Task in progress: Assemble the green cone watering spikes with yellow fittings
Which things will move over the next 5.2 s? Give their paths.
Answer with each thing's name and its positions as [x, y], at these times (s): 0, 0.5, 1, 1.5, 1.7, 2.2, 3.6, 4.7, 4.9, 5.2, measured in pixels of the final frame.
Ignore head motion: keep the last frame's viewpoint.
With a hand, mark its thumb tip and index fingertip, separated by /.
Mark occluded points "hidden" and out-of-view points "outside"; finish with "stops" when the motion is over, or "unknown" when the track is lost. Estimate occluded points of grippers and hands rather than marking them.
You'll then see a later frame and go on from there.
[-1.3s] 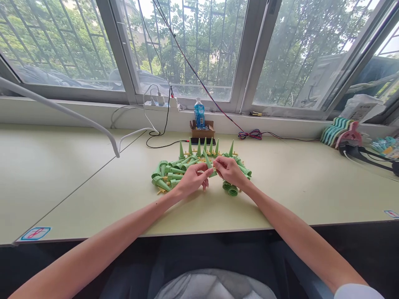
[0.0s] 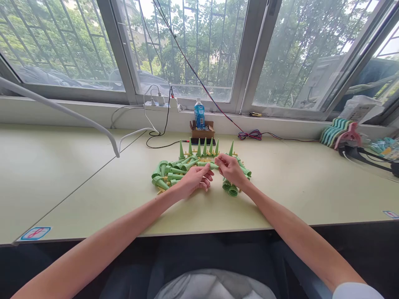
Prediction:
green cone watering spike with yellow fitting: [208, 165] [213, 169] [214, 172] [214, 167] [215, 170] [212, 167] [208, 166] [204, 165] [204, 166] [206, 167]
left hand: [213, 163]/[213, 176] [213, 165]/[211, 176] [216, 172]/[211, 169] [213, 172]/[214, 167] [209, 173]/[214, 170] [210, 162]/[207, 170] [212, 170]/[209, 174] [212, 165]/[211, 166] [211, 163]/[210, 168] [210, 163]/[209, 171]
right hand: [215, 159]/[219, 166] [215, 160]/[219, 167] [215, 159]/[220, 169] [214, 161]/[219, 169] [213, 162]/[218, 171] [215, 159]/[219, 168] [211, 165]/[215, 171] [207, 172]/[210, 170] [207, 173]/[209, 171] [207, 174]/[207, 173]

